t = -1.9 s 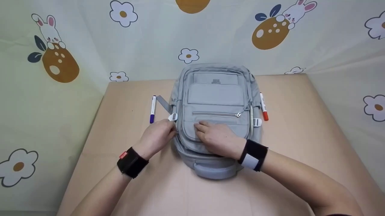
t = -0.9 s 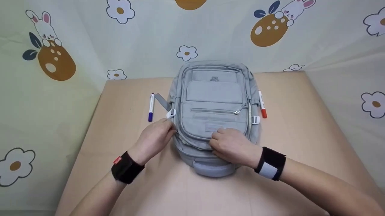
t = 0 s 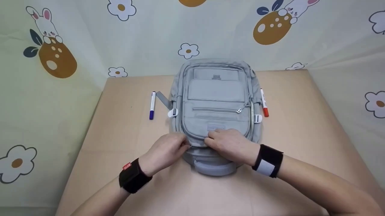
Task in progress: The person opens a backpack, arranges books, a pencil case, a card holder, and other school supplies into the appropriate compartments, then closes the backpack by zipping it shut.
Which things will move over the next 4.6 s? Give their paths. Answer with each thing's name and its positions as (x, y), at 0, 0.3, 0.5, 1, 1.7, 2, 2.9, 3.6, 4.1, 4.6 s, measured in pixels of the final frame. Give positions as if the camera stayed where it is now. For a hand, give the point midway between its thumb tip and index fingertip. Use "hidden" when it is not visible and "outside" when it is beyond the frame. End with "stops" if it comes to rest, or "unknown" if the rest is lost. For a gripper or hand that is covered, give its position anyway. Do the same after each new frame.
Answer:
left hand: (185, 147) (191, 149) (189, 149) (182, 138) (183, 138) (183, 139) (183, 139) (203, 147) stops
right hand: (209, 147) (210, 149) (210, 151) (212, 151) (188, 156) (188, 154) (218, 159) (218, 151) (226, 149) (246, 139)

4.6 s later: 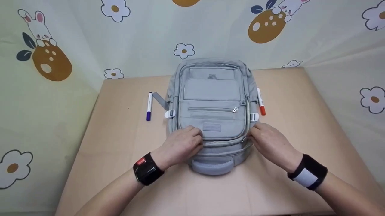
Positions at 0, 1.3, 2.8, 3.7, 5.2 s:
left hand: (199, 147) (229, 144) (245, 133) (244, 138) (236, 114)
right hand: (243, 138) (245, 144) (255, 122) (252, 101) (242, 93)

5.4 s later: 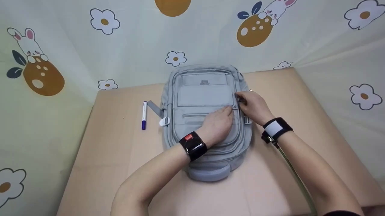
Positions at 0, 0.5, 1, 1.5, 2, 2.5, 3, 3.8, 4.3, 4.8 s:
left hand: (228, 118) (225, 122) (235, 127) (230, 137) (231, 136) (220, 141) (201, 143) (201, 143) (193, 143) (173, 139)
right hand: (235, 99) (238, 107) (238, 109) (241, 111) (243, 126) (242, 127) (243, 129) (233, 149) stops

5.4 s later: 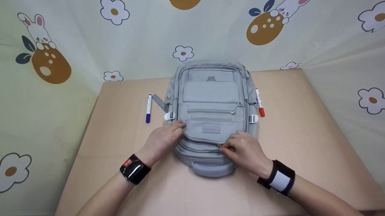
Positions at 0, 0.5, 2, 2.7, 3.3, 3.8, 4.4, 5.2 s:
left hand: (176, 131) (179, 134) (207, 146) (199, 144) (195, 144) (179, 141) (173, 136) (173, 135)
right hand: (219, 152) (205, 150) (228, 141) (228, 141) (228, 140) (228, 141) (216, 142) (195, 138)

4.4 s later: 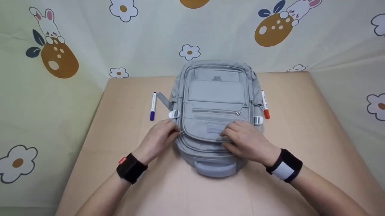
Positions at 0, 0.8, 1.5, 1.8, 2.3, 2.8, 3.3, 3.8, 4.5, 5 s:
left hand: (177, 135) (177, 134) (176, 109) (177, 105) (187, 117) (192, 135) (194, 126) (192, 101) (193, 93) (192, 93)
right hand: (220, 142) (199, 137) (198, 138) (198, 137) (202, 138) (220, 141) (236, 126) (245, 104) (266, 110) (270, 109)

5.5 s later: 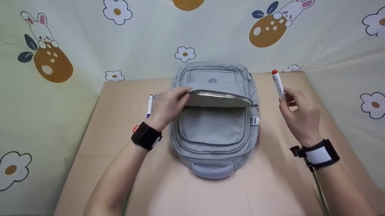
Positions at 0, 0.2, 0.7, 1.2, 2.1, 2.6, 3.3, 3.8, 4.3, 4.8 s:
white marker with red cap: (279, 86) (251, 104) (220, 116) (225, 113) (228, 120) stops
white marker with blue cap: (150, 107) (150, 107) (150, 107) (150, 107) (150, 107) (150, 107) (150, 109) (150, 108) (150, 107) (155, 129)
left hand: (188, 93) (188, 93) (189, 92) (189, 93) (188, 95) (188, 99) (150, 103) (146, 110) (146, 113) (155, 131)
right hand: (278, 97) (257, 111) (221, 128) (222, 123) (245, 100) (239, 101) (239, 100) (239, 101) (239, 100) (239, 96)

